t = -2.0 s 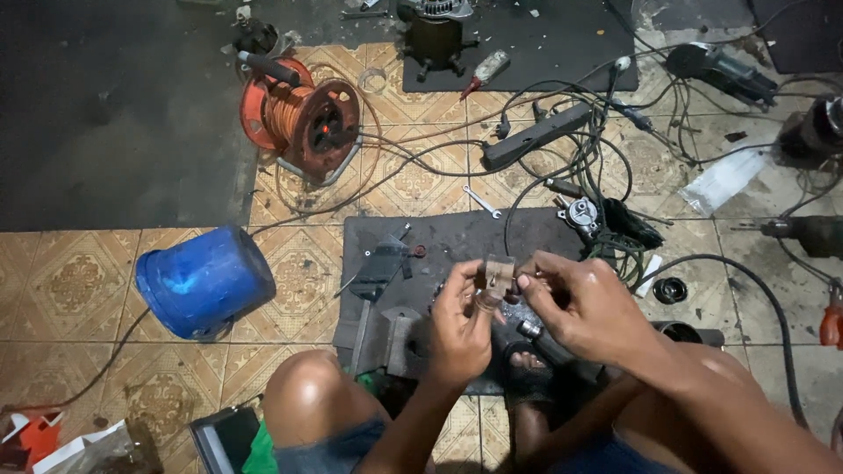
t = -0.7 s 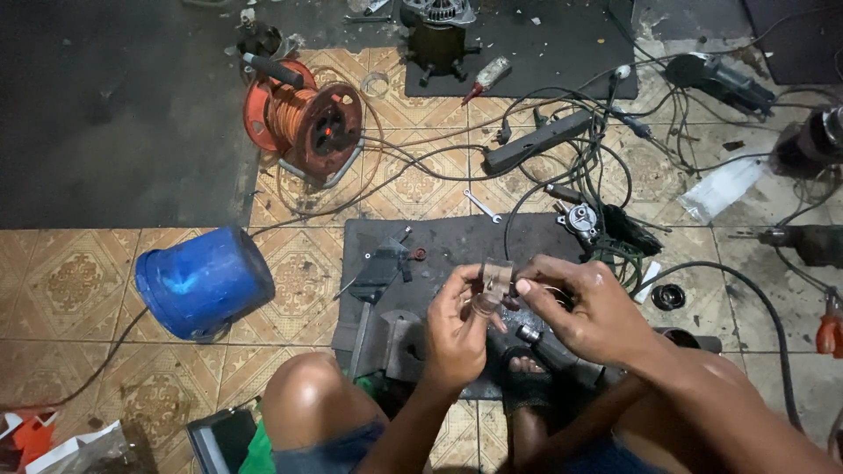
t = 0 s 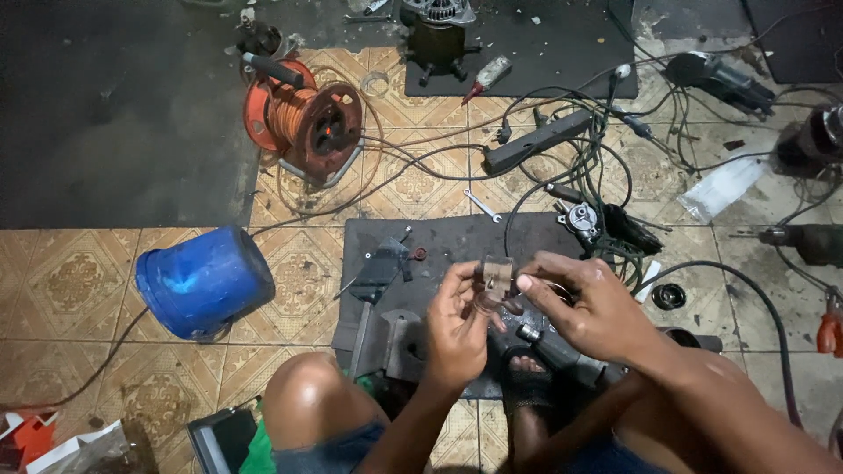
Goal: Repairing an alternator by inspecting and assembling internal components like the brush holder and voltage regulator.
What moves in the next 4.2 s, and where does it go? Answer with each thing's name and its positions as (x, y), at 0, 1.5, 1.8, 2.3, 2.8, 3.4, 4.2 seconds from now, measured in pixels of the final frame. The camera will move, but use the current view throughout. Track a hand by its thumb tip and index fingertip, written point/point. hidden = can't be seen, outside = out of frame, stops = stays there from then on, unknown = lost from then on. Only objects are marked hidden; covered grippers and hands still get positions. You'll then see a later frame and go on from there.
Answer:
brown alternator brush holder: (497, 275) (495, 272) (494, 272) (493, 274) (494, 266) (500, 275) (484, 262)
thin bent metal wire: (548, 287) (550, 285) (551, 286) (550, 287) (551, 283) (551, 280) (518, 280)
left hand: (494, 287)/(493, 269) (489, 287)/(489, 268) (489, 287)/(491, 268) (487, 288)/(489, 270) (493, 286)/(476, 265) (500, 290)/(494, 268) (476, 271)/(471, 257)
right hand: (525, 284)/(512, 291) (525, 282)/(511, 289) (526, 284)/(509, 286) (526, 283)/(510, 289) (517, 276)/(512, 291) (527, 283)/(520, 297) (531, 282)/(539, 305)

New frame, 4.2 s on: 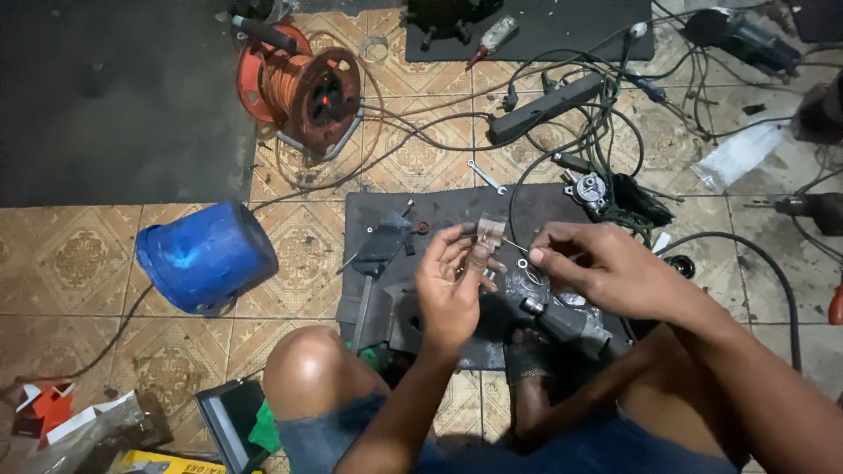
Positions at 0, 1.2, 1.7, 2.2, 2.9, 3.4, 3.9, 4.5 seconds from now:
brown alternator brush holder: (490, 234) (489, 235) (436, 227) (469, 250) (482, 227) (502, 317) (488, 314) hidden
thin bent metal wire: (526, 253) (526, 251) (549, 241) (548, 242) (597, 232) (622, 227) hidden hidden
left hand: (482, 244)/(477, 230) (494, 254)/(477, 231) (433, 249)/(430, 218) (458, 272)/(468, 238) (474, 243)/(465, 226) (510, 322)/(500, 306) (487, 318)/(485, 321) (512, 316)/(501, 332)
right hand: (539, 255)/(547, 279) (544, 259)/(521, 247) (569, 257)/(557, 242) (571, 258)/(562, 248) (622, 212)/(621, 206) (630, 233)/(614, 231) (605, 266)/(611, 261) (596, 277)/(618, 272)

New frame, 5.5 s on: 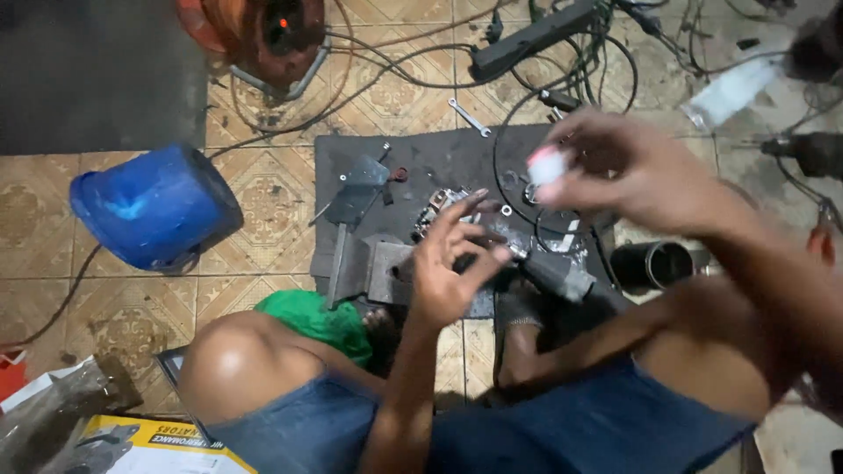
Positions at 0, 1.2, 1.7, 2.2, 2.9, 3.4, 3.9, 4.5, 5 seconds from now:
small cardboard parts box: (547, 165) (465, 198) (475, 207) (471, 207) (473, 209) (477, 202) (470, 200) (457, 195) (481, 196)
left hand: (505, 258)/(482, 198) (460, 225)/(453, 222) (471, 234)/(457, 228) (472, 234)/(460, 240) (463, 236)/(456, 234) (484, 247)/(458, 245) (468, 244)/(455, 232) (459, 237)/(450, 233) (476, 236)/(475, 225)
right hand: (555, 194)/(543, 151) (476, 217)/(485, 215) (483, 229)/(490, 224) (482, 226)/(489, 225) (486, 228)/(487, 223) (507, 218)/(490, 205) (512, 215)/(481, 191) (499, 234)/(493, 183) (508, 237)/(510, 195)

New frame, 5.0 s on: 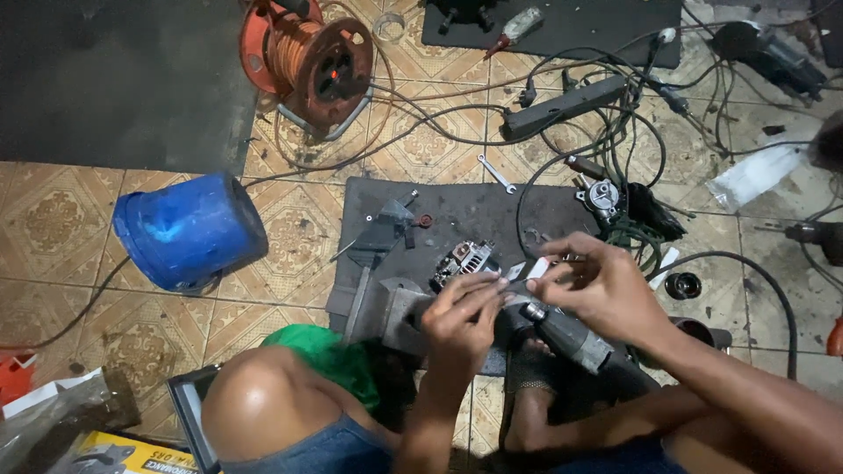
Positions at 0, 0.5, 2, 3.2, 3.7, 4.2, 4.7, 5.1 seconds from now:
small cardboard parts box: (529, 270) (535, 242) (533, 288) (535, 285) (542, 316) (540, 302) stops
bearing in a plastic pouch: hidden (495, 282) (501, 273) (511, 282) (516, 292) (519, 279) (516, 278) (511, 278)
left hand: (505, 293)/(506, 283) (490, 282)/(495, 267) (488, 291)/(486, 263) (500, 295)/(490, 272) (504, 307)/(521, 317) (498, 294)/(495, 270) (499, 289)/(492, 273) (494, 286)/(482, 273)
right hand: (539, 298)/(542, 256) (548, 284)/(563, 253) (546, 285)/(547, 274) (553, 271)/(549, 270) (564, 289)/(532, 284) (541, 286)/(531, 275) stops

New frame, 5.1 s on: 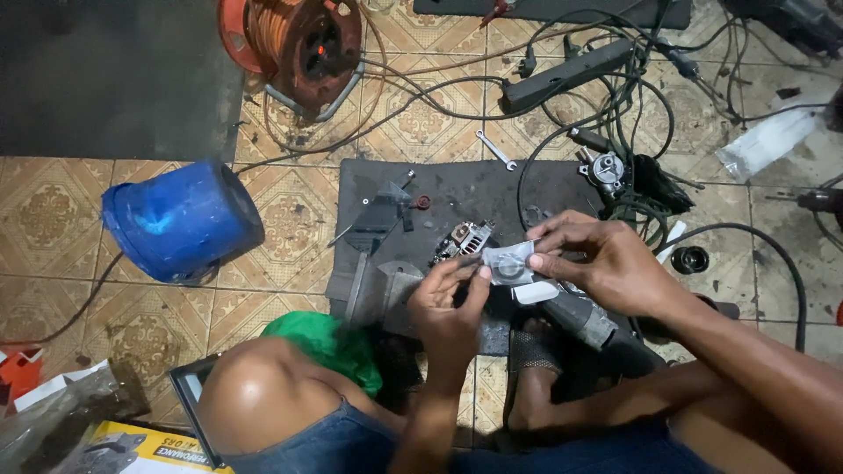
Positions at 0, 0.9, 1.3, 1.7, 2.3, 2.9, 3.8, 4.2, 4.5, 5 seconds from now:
small cardboard parts box: (536, 286) (534, 278) (533, 281) (531, 286) (535, 289) (533, 296) (533, 289) (541, 259) (537, 264) (480, 242)
bearing in a plastic pouch: (508, 263) (513, 254) (511, 254) (513, 260) (518, 261) (512, 272) (509, 264) (521, 295) (528, 296) (474, 275)
left hand: (491, 272)/(479, 259) (494, 275)/(481, 255) (494, 274)/(487, 262) (489, 271)/(487, 267) (492, 275)/(491, 264) (486, 270)/(488, 269) (497, 268)/(483, 261) (516, 284)/(513, 248) (519, 290)/(518, 262) (478, 296)/(490, 264)
right hand: (537, 267)/(535, 262) (537, 258)/(534, 254) (534, 267)/(533, 260) (538, 265)/(540, 265) (544, 265)/(547, 266) (534, 272)/(539, 273) (536, 272)/(532, 263) (571, 263)/(561, 240) (568, 280)/(558, 257) outside

